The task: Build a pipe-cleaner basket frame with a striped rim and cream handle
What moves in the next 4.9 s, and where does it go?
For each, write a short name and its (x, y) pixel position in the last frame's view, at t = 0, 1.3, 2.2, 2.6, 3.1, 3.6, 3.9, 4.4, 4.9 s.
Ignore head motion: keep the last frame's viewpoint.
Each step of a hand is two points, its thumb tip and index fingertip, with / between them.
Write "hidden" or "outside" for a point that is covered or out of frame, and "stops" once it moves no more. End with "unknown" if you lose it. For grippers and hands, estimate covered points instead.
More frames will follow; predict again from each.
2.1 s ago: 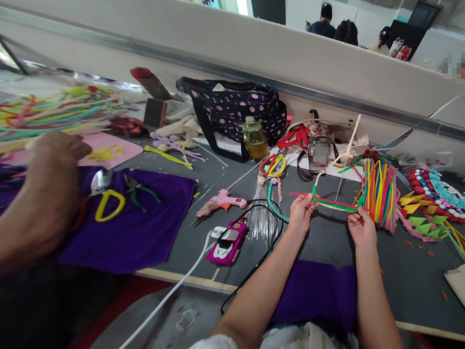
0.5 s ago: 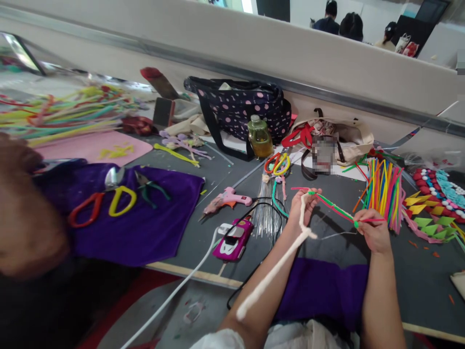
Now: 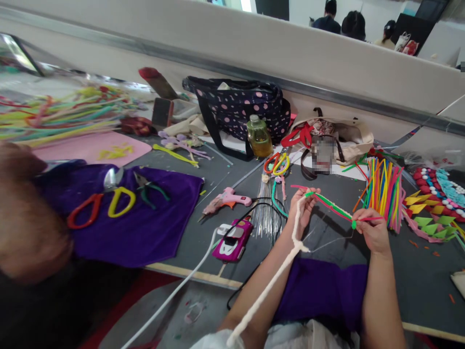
wire basket frame with green rim and cream handle: (314, 231) (344, 186) (343, 186) (341, 186) (350, 185) (344, 186) stops
pink-red pipe cleaner: (335, 210) (341, 201) (341, 201) (339, 201) (344, 203) stops
left hand: (314, 193)/(309, 191) (320, 194)/(314, 197) (322, 196)/(316, 198) (323, 196)/(316, 198) (328, 199)/(324, 201) (325, 198)/(319, 201) stops
right hand: (357, 221)/(361, 221) (366, 206)/(368, 209) (365, 204)/(366, 208) (362, 202)/(363, 207) (358, 202)/(358, 206) (364, 203)/(363, 206) (367, 201)/(367, 205) stops

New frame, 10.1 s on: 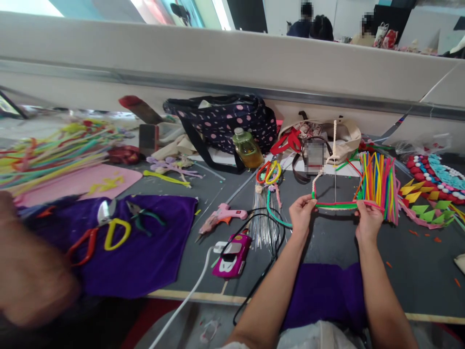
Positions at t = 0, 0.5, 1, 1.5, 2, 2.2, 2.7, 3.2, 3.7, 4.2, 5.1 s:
wire basket frame with green rim and cream handle: (335, 185) (336, 187) (338, 188) (338, 187) (336, 185) (337, 185) (338, 186) (343, 183) (329, 184) (315, 184) (314, 187)
pink-red pipe cleaner: (338, 204) (338, 204) (340, 204) (340, 204) (339, 203) (340, 202) (340, 204) (343, 201) (330, 203) (319, 205) (317, 206)
left hand: (317, 199)/(314, 196) (319, 201)/(319, 202) (320, 202)/(320, 205) (319, 203)/(321, 204) (317, 199)/(318, 200) (318, 200)/(319, 202) (319, 201)/(320, 203) (318, 200)/(322, 194) (342, 212)/(342, 202) (337, 209)/(337, 199) (335, 209)/(336, 202)
right hand: (359, 201)/(361, 204) (360, 200)/(363, 204) (362, 200)/(364, 203) (363, 200)/(364, 205) (363, 200)/(363, 204) (364, 201)/(364, 203) (365, 201)/(365, 205) (367, 200)/(368, 204) (353, 202)/(355, 203) (342, 203)/(342, 204) (341, 204)/(341, 204)

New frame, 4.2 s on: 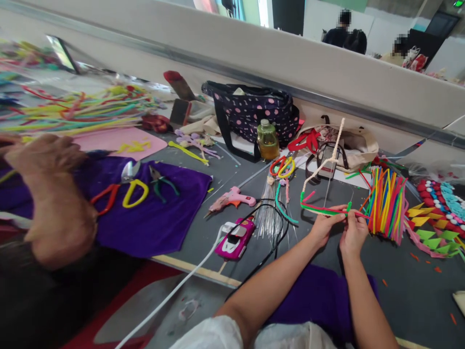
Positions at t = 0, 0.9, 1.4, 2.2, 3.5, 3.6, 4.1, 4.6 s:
left hand: (345, 216)/(346, 207) (343, 216)/(344, 209) (343, 215)/(341, 212) (327, 204)/(325, 207) (332, 206)/(332, 204) (333, 208)/(332, 206) (333, 209)/(331, 204) (337, 213)/(332, 205)

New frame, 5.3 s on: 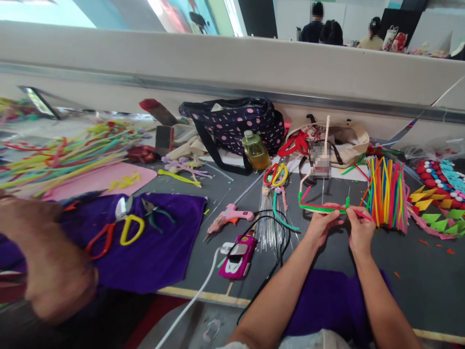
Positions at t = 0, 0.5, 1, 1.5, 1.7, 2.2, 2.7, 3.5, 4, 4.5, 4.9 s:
wire basket frame with green rim and cream handle: (323, 187) (322, 188) (325, 188) (325, 187) (324, 187) (324, 188) (324, 188) (328, 189) (331, 188) (327, 189) (338, 191)
left hand: (340, 213)/(338, 208) (334, 208)/(338, 207) (329, 204)/(334, 207) (337, 209)/(340, 207) (340, 211)/(341, 210) (339, 211)/(338, 210) (342, 214)/(340, 210) stops
right hand: (349, 209)/(350, 209) (347, 211)/(348, 210) (349, 210)/(350, 210) (349, 211)/(350, 210) (348, 211)/(348, 211) (347, 211)/(346, 211) (348, 210)/(348, 210) (343, 212)/(344, 209) (343, 212)/(343, 206) (346, 212)/(351, 203) (343, 210)/(340, 207)

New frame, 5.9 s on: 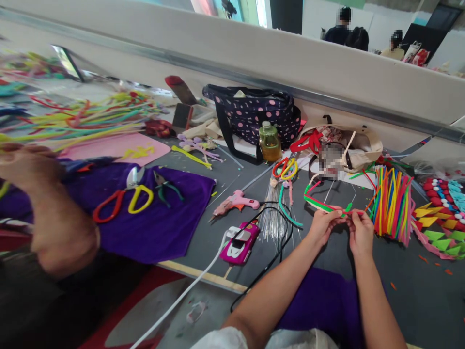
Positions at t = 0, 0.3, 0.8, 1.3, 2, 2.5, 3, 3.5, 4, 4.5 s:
wire basket frame with green rim and cream handle: (330, 191) (339, 192) (345, 194) (341, 193) (334, 192) (330, 190) (338, 192) (336, 192) stops
pink-red pipe cleaner: (325, 206) (331, 208) (335, 209) (330, 208) (327, 206) (326, 205) (331, 207) (331, 208) (327, 205) (324, 205)
left hand: (343, 213)/(342, 210) (349, 219)/(348, 216) (350, 223)/(350, 221) (347, 216)/(348, 213) (344, 214)/(344, 211) (342, 213)/(341, 209) (346, 218)/(346, 215) (348, 221)/(347, 218) (347, 216)/(344, 214) (346, 214)/(343, 213)
right hand: (353, 212)/(354, 214) (354, 213)/(354, 214) (351, 216)/(352, 213) (352, 214)/(352, 205) (347, 215)/(344, 216) (353, 212)/(353, 214) (355, 213)/(355, 216) (354, 215)/(354, 217) (353, 212)/(352, 216) (353, 215)/(352, 211)

